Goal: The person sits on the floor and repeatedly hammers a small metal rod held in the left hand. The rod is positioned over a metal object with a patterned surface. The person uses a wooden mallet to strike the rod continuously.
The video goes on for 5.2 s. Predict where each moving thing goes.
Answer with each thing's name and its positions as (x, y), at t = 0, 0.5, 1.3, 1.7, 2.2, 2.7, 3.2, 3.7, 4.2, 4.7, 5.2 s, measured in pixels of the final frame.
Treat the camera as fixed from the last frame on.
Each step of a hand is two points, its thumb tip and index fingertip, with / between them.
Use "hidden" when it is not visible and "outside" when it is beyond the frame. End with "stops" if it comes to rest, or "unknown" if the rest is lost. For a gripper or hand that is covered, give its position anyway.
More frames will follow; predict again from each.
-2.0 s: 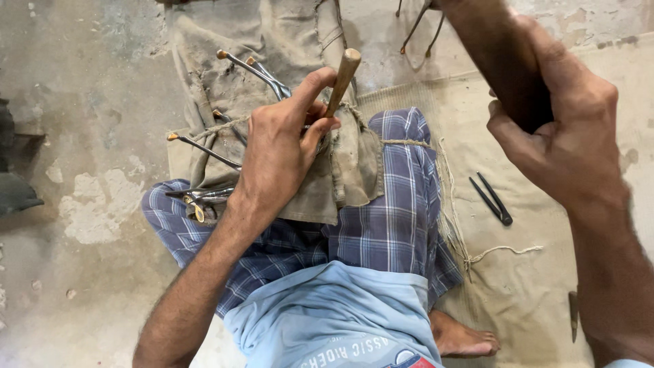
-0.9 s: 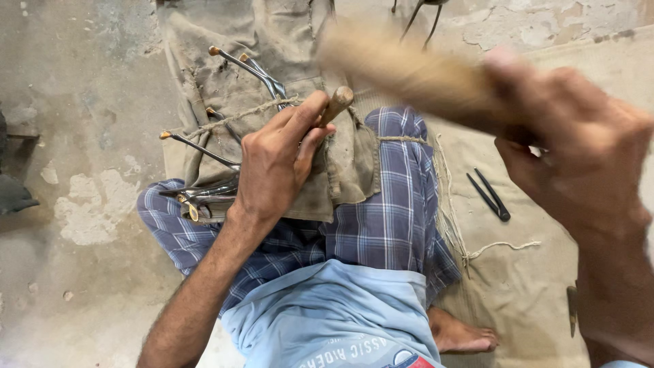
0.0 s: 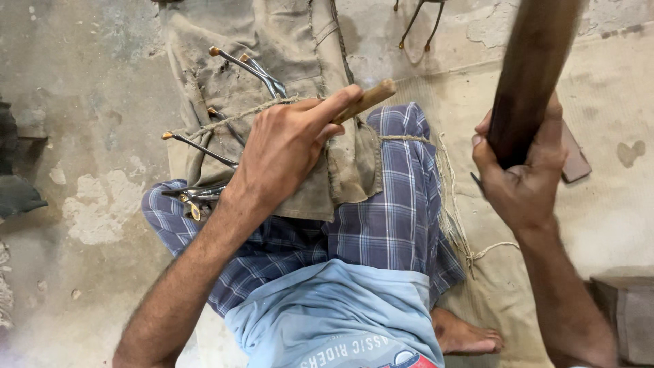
wooden mallet stick: (529, 72) (497, 106) (448, 130) (415, 124) (476, 85) (453, 121) (484, 105) (453, 127) (452, 134) (473, 142) (491, 145)
small wooden-handled metal chisel: (353, 108) (365, 110) (367, 108) (316, 117) (320, 123) (321, 133) (323, 129) (343, 126) (360, 124) (358, 128) (357, 132)
left hand: (338, 131)/(352, 91) (341, 126)/(371, 88) (332, 126)/(360, 91) (321, 138)/(309, 95) (322, 141)/(320, 103) (320, 143)/(316, 118) (325, 142)/(323, 113) (328, 144)/(348, 107) (328, 140)/(359, 111) (326, 133)/(366, 110) (327, 147)/(362, 119)
right hand: (475, 135)/(508, 92) (455, 163)/(484, 122) (463, 183)/(472, 123) (443, 168)/(434, 114) (481, 122)/(508, 59) (478, 124)/(489, 79) (503, 127)/(523, 84) (478, 150)/(486, 104) (460, 173)/(481, 128) (456, 169)/(492, 124) (455, 174)/(482, 136)

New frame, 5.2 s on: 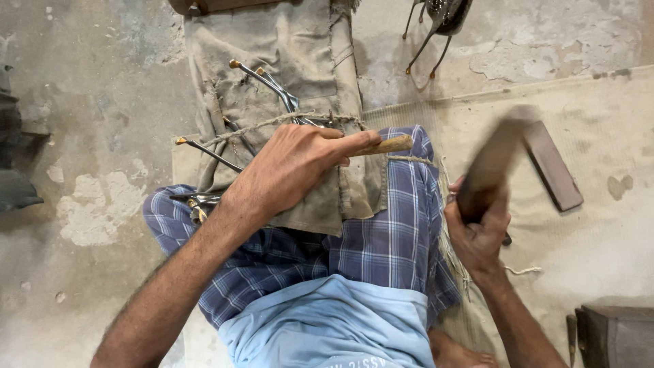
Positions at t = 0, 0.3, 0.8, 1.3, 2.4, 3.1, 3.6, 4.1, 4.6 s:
wooden mallet stick: (490, 172) (453, 154) (445, 144) (471, 153) (459, 169) (493, 208) (480, 177) (458, 181) (459, 183)
small wooden-handled metal chisel: (368, 148) (342, 134) (340, 137) (344, 146) (342, 153) (270, 87) (352, 150) (355, 148) (358, 149)
left hand: (338, 160)/(374, 137) (338, 156)/(344, 116) (338, 154)/(344, 118) (340, 159)/(347, 129) (334, 166)/(355, 137) (284, 131)/(264, 70) (337, 169)/(365, 131) (336, 166)/(366, 132) (338, 163)/(372, 133)
right hand: (454, 197)/(484, 162) (458, 199)/(475, 147) (460, 165)/(458, 128) (498, 154)/(493, 131) (485, 170)/(481, 150) (393, 231)/(407, 225) (411, 223)/(427, 212) (422, 226)/(448, 207) (418, 223)/(440, 206)

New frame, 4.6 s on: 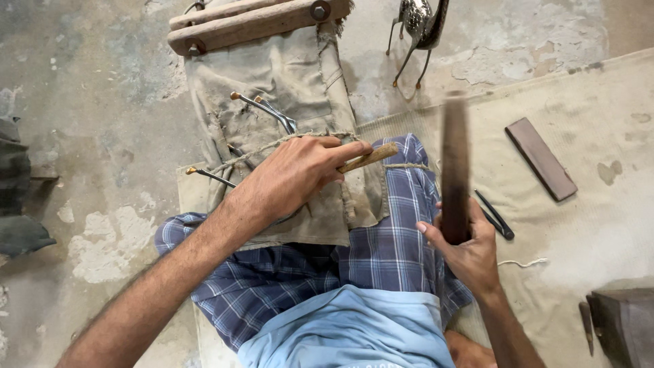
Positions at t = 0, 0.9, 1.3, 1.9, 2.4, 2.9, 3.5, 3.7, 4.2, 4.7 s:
wooden mallet stick: (455, 182) (429, 215) (421, 226) (439, 245) (467, 253) (475, 194) (441, 195) (456, 198) (468, 201) (444, 219)
small wooden-handled metal chisel: (360, 162) (366, 176) (367, 178) (366, 184) (363, 161) (357, 162) (361, 168) stops
left hand: (342, 177)/(370, 146) (340, 177)/(376, 160) (344, 175)/(380, 163) (350, 180)/(377, 172) (343, 178)/(370, 143) (339, 178)/(363, 146) (340, 174)/(369, 157) stops
right hand: (423, 224)/(440, 206) (402, 256)/(417, 233) (399, 261)/(405, 245) (406, 273)/(409, 256) (417, 274)/(436, 255) (422, 238)/(436, 227) (415, 232)/(434, 223) (419, 235)/(432, 227) (425, 237)/(436, 227) (411, 249)/(422, 239)

